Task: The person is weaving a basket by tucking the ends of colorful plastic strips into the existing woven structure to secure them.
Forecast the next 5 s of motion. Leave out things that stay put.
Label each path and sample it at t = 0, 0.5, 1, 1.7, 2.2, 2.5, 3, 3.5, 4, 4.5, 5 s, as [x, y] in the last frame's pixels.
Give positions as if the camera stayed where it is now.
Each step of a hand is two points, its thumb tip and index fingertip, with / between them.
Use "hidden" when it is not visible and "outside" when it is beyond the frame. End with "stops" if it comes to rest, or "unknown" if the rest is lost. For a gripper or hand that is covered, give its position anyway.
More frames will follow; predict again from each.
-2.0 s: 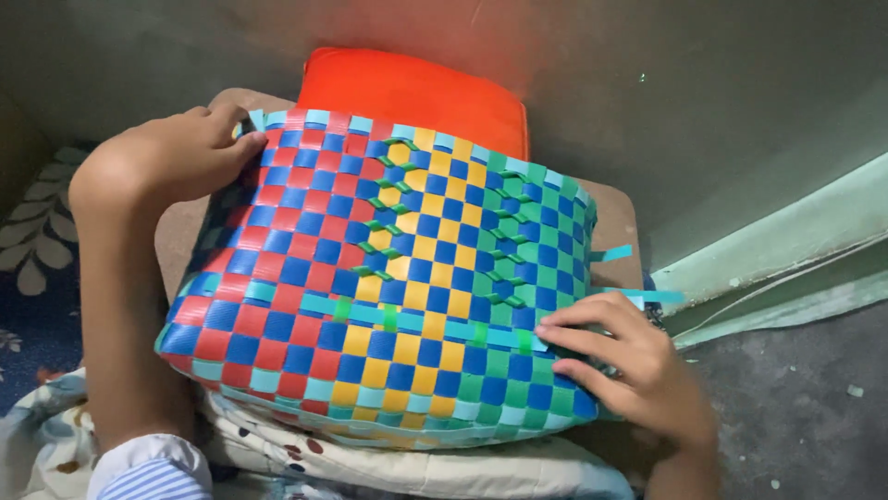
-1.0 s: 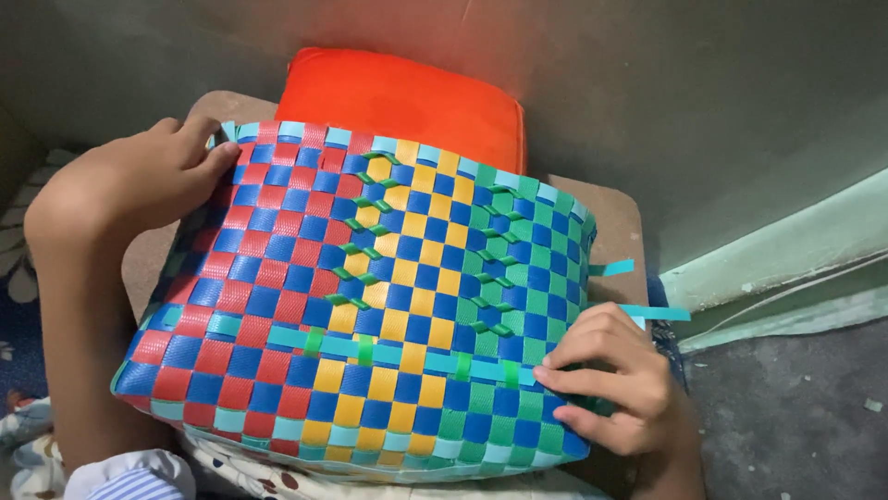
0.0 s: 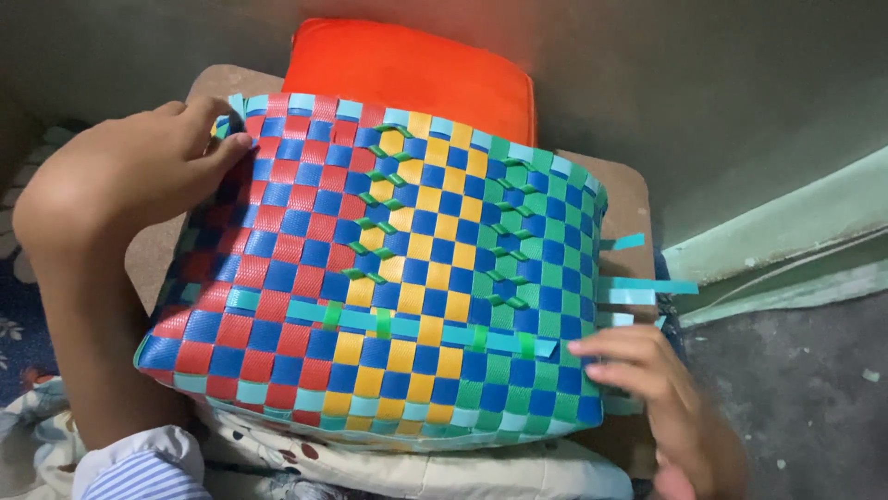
left hand: [233, 143]/[200, 132] [242, 187]/[222, 134] [306, 309]/[302, 263] [371, 364]/[389, 290] [392, 384]/[400, 305] [316, 340]/[372, 272] [248, 353]/[284, 316] [288, 401]/[337, 334] [319, 380]/[323, 337] [295, 387]/[356, 311] [350, 378]/[421, 318]
right hand: [667, 468]/[587, 373] outside [680, 321]/[649, 354] [527, 324]/[497, 293] [521, 325]/[494, 298] [529, 330]/[496, 305] [524, 333]/[500, 306] [524, 333]/[490, 303] [524, 352]/[498, 352] [571, 347]/[549, 360] [532, 366]/[516, 377]

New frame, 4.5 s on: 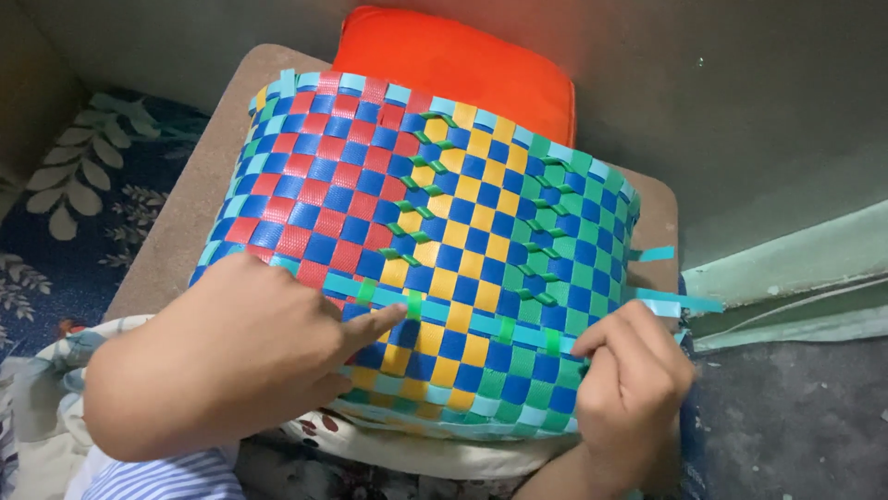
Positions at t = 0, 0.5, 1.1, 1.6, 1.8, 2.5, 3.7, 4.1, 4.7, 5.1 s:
left hand: [331, 354]/[395, 289] [384, 352]/[457, 303] [405, 370]/[444, 311] [358, 391]/[388, 331] [363, 441]/[402, 336] [373, 341]/[381, 267] [350, 342]/[381, 258] [397, 445]/[454, 378] [368, 325]/[393, 243] [338, 311]/[376, 243]
right hand: [604, 347]/[581, 357] [564, 360]/[547, 369] [589, 343]/[570, 344] [585, 333]/[573, 341] [566, 326]/[547, 330] [615, 272]/[613, 241] [600, 253]/[579, 212] [572, 250]/[559, 198] [670, 250]/[687, 231] [648, 270]/[641, 282]

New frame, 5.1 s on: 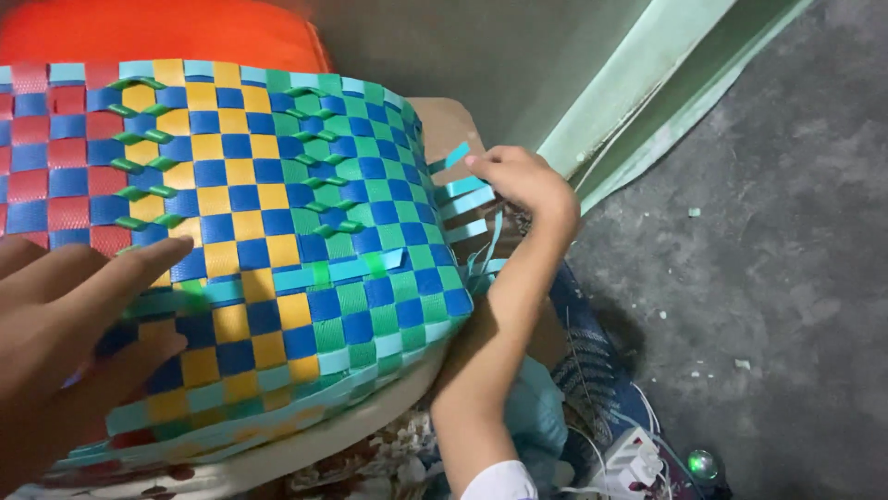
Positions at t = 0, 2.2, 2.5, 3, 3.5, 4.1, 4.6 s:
long light blue plastic strip: hidden hidden hidden hidden [854, 138] [508, 185] [439, 182]
left hand: [162, 338]/[171, 247] [281, 234]/[258, 228] [255, 218]/[235, 227] [203, 416]/[241, 310] [190, 497]/[229, 371] [188, 439]/[233, 318] [148, 341]/[144, 238]
right hand: [476, 163]/[480, 179] [599, 358]/[603, 344] [619, 384]/[615, 382] [716, 264]/[728, 234] outside/[883, 337] [523, 155]/[520, 91] [455, 185]/[425, 147]

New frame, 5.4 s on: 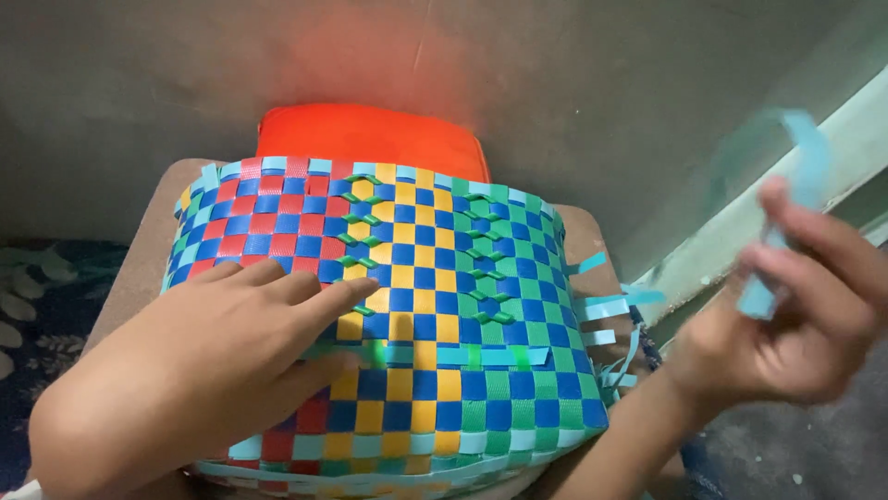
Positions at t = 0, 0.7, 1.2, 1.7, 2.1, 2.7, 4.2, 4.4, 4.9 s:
long light blue plastic strip: [805, 146] [604, 245] [697, 460] [544, 344] hidden hidden [508, 365] [507, 367] [516, 364]
left hand: [337, 372]/[355, 284] [363, 400]/[397, 322] [316, 346]/[325, 257] [306, 339]/[323, 256] [340, 387]/[362, 298] [343, 396]/[357, 300] [488, 369]/[453, 368] [489, 369]/[457, 368] [483, 376]/[469, 369]
right hand: [761, 222]/[773, 251] [646, 280]/[641, 262] [738, 334]/[731, 303] [554, 334]/[540, 321] [547, 335]/[536, 324] [537, 338]/[530, 338] [524, 387]/[503, 351] [523, 388]/[504, 356] [529, 406]/[516, 388]

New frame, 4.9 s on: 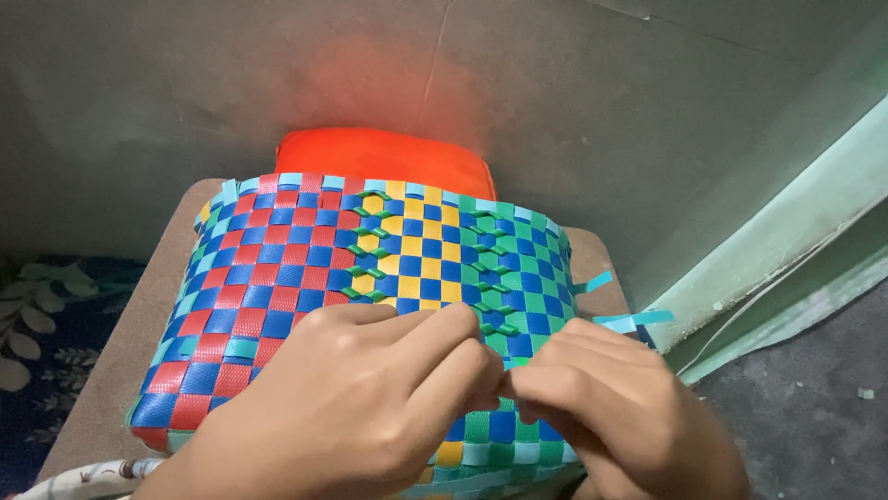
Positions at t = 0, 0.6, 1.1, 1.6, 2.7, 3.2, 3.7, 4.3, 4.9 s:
long light blue plastic strip: [516, 377] [527, 372] [514, 370] [500, 367] [585, 301] [659, 301] [676, 245] [406, 283] [366, 230]
left hand: [483, 388]/[470, 381] [506, 370]/[498, 361] [474, 350]/[478, 359] [478, 378]/[474, 380] unknown
right hand: [529, 419]/[516, 401] [535, 394]/[529, 372] [496, 357]/[499, 352] [520, 381]/[496, 378] [602, 307]/[594, 288] [679, 298]/[668, 275] [746, 431]/[737, 456] [843, 424]/[852, 427] outside/[850, 342]

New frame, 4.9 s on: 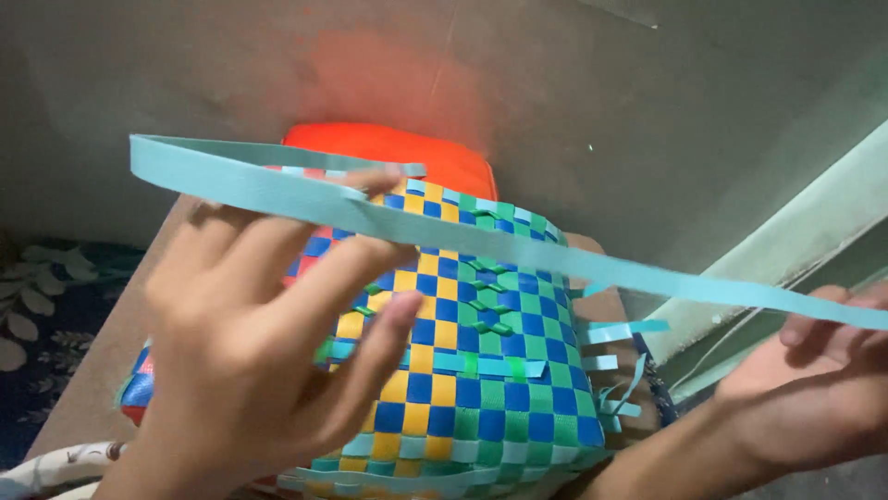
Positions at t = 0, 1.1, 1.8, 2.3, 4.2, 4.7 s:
long light blue plastic strip: [368, 218] [341, 220] [316, 211] [316, 213] hidden hidden
left hand: [406, 291]/[400, 268] [431, 294]/[375, 336] [371, 215]/[306, 314] [360, 211]/[301, 308] outside outside
right hand: outside/[852, 349] [489, 297]/[507, 318] [643, 247]/[612, 282] [737, 211]/[690, 203] unknown

